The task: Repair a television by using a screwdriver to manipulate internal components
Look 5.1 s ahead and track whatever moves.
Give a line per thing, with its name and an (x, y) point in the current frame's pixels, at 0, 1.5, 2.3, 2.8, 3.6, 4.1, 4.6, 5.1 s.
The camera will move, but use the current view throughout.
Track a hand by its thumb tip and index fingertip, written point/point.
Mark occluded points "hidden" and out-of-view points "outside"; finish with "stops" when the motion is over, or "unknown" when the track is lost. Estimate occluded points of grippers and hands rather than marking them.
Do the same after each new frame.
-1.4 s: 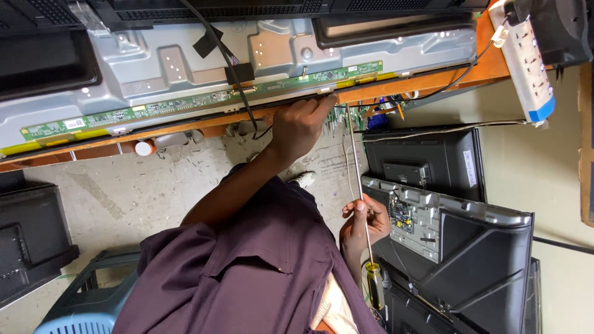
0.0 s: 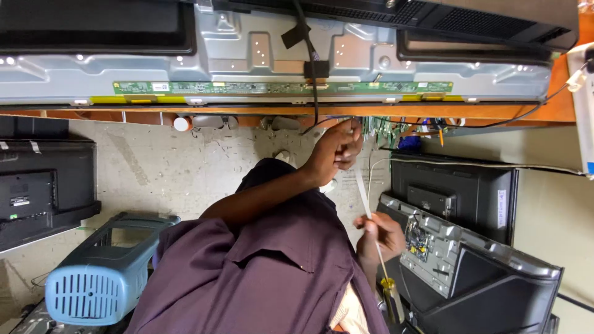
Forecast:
long screwdriver with yellow and black handle: (372, 227) (286, 228) (290, 224) (313, 219) (317, 238) (314, 233) (316, 231) (319, 224)
left hand: (354, 138)/(356, 135) (300, 120)/(304, 140) (307, 114)/(305, 142) (304, 114)/(302, 142) (310, 136)/(309, 153) (307, 140)/(311, 159) (308, 129)/(315, 145) (296, 131)/(304, 128)
right hand: (367, 223)/(370, 216) (288, 208)/(291, 200) (286, 209)/(302, 201) (333, 322)/(331, 295) (326, 319)/(348, 314) (326, 239)/(320, 229) (313, 222)/(318, 216) (319, 217)/(322, 213)

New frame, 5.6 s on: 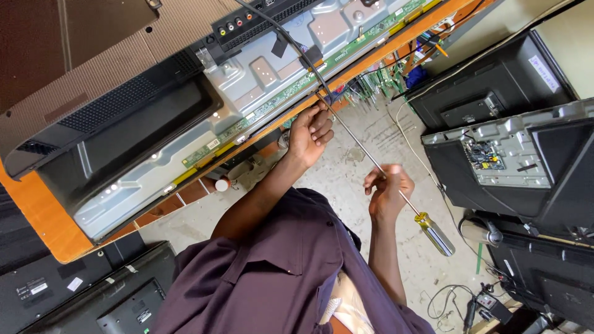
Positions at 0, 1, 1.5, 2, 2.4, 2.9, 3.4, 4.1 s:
long screwdriver with yellow and black handle: (387, 178) (383, 183) (376, 193) (361, 229) (313, 217) (293, 220) (291, 220) (292, 234)
left hand: (317, 108)/(323, 106) (318, 102)/(324, 100) (312, 119)/(316, 124) (291, 152)/(305, 164) (256, 154)/(272, 170) (247, 168)/(263, 179) (247, 165)/(262, 179) (245, 163)/(260, 179)
right hand: (388, 164)/(377, 173) (378, 172)/(374, 173) (377, 189)/(373, 192) (341, 210)/(340, 212) (331, 252)/(333, 236) (339, 280)/(337, 261) (334, 281)/(333, 262) (340, 300)/(323, 282)

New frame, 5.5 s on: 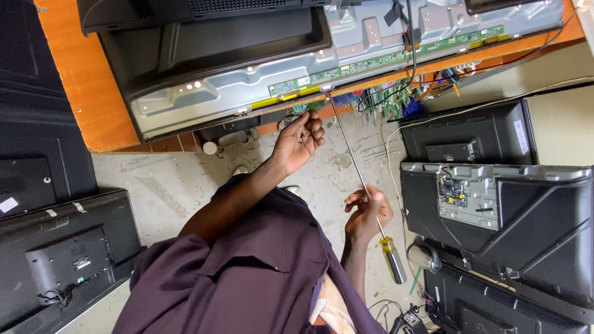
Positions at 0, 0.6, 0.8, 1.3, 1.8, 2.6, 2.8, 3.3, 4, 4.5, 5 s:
long screwdriver with yellow and black handle: (366, 189) (373, 193) (371, 192) (370, 188) (365, 189) (345, 209) (336, 214) (314, 220) (271, 208) (268, 209) (278, 210)
left hand: (307, 116)/(316, 115) (322, 102)/(331, 101) (327, 101)/(331, 103) (325, 99)/(335, 103) (325, 100)/(338, 102) (312, 116)/(318, 109) (304, 116)/(309, 110) (282, 123)/(288, 122) (245, 126)/(261, 135) (248, 125)/(261, 136) (248, 124)/(260, 146)
right hand: (375, 190)/(364, 187) (382, 186)/(361, 195) (364, 186)/(370, 186) (365, 182)/(368, 182) (362, 185)/(363, 185) (338, 200)/(341, 204) (329, 202)/(332, 207) (305, 212)/(311, 213) (267, 213)/(275, 209) (262, 209)/(270, 209) (288, 232)/(286, 224)

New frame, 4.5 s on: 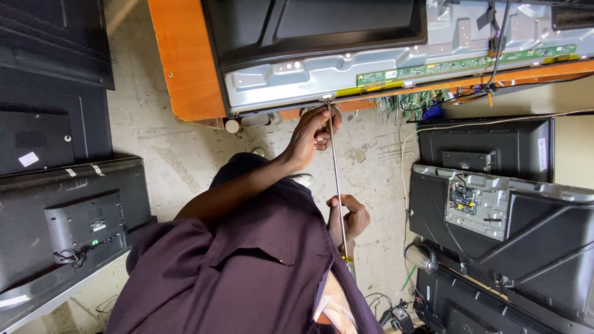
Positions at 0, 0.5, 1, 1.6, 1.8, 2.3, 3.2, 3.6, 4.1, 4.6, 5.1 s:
long screwdriver with yellow and black handle: (340, 199) (344, 200) (345, 193) (361, 200) (364, 209) (366, 198) (356, 208) stops
left hand: (330, 113)/(339, 126) (334, 112)/(339, 136) (332, 114)/(338, 137) (337, 125)/(342, 145) (338, 123)/(343, 145) (339, 116)/(345, 140) (319, 96)/(327, 107) stops
right hand: (333, 198)/(338, 199) (345, 222)/(343, 214) (345, 254)/(350, 241) (393, 271)/(404, 254) (394, 263)/(399, 260) (377, 195)/(351, 206) (344, 194)/(350, 195) (345, 191)/(350, 197) (343, 189)/(349, 192) (343, 183)/(343, 191) (345, 180)/(340, 183)

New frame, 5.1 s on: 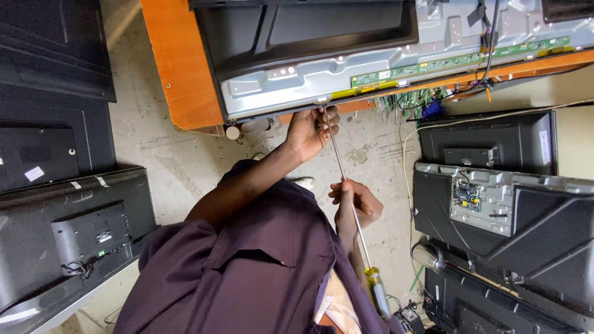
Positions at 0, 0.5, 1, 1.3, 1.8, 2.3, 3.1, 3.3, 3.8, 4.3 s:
long screwdriver with yellow and black handle: (354, 212) (348, 214) (342, 220) (333, 231) (320, 275) (281, 318) (271, 243) (268, 232) (258, 218) (266, 238)
left hand: (317, 100)/(320, 111) (318, 104)/(324, 113) (319, 124)/(322, 129) (303, 132)/(305, 139) (311, 180)/(313, 195) (282, 220)/(283, 238) (234, 172)/(247, 187) (238, 163)/(247, 179) (235, 146)/(242, 164) (234, 142)/(244, 162)
right hand: (343, 182)/(339, 185) (333, 191)/(338, 187) (331, 194)/(335, 190) (321, 206)/(325, 201) (315, 248)/(318, 242) (275, 298)/(282, 285) (305, 317)/(306, 295) (299, 304)/(298, 288) (288, 292)/(284, 278) outside/(316, 313)

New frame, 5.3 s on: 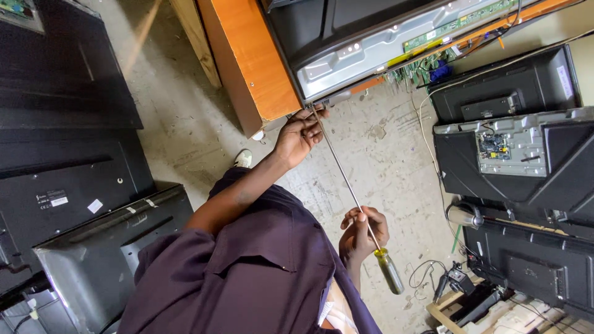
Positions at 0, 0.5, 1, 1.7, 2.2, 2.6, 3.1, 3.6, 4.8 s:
long screwdriver with yellow and black handle: (356, 202) (356, 197) (360, 194) (361, 194) (358, 195) (358, 202) (364, 213) (365, 225) (371, 225)
left hand: (314, 123)/(322, 106) (309, 120)/(317, 110) (309, 111)/(313, 110) (310, 111)/(312, 111) (311, 111)/(316, 108) (310, 108)/(316, 112) (307, 108)/(307, 117) (308, 140)/(315, 135) (316, 155)/(320, 155)
right hand: (365, 213)/(363, 210) (359, 202)/(360, 203) (366, 199)/(366, 200) (370, 193)/(356, 203) (366, 192)/(356, 193) (363, 198)/(357, 199) (359, 194)/(355, 196) (356, 195)/(358, 188) (372, 200)/(365, 191)

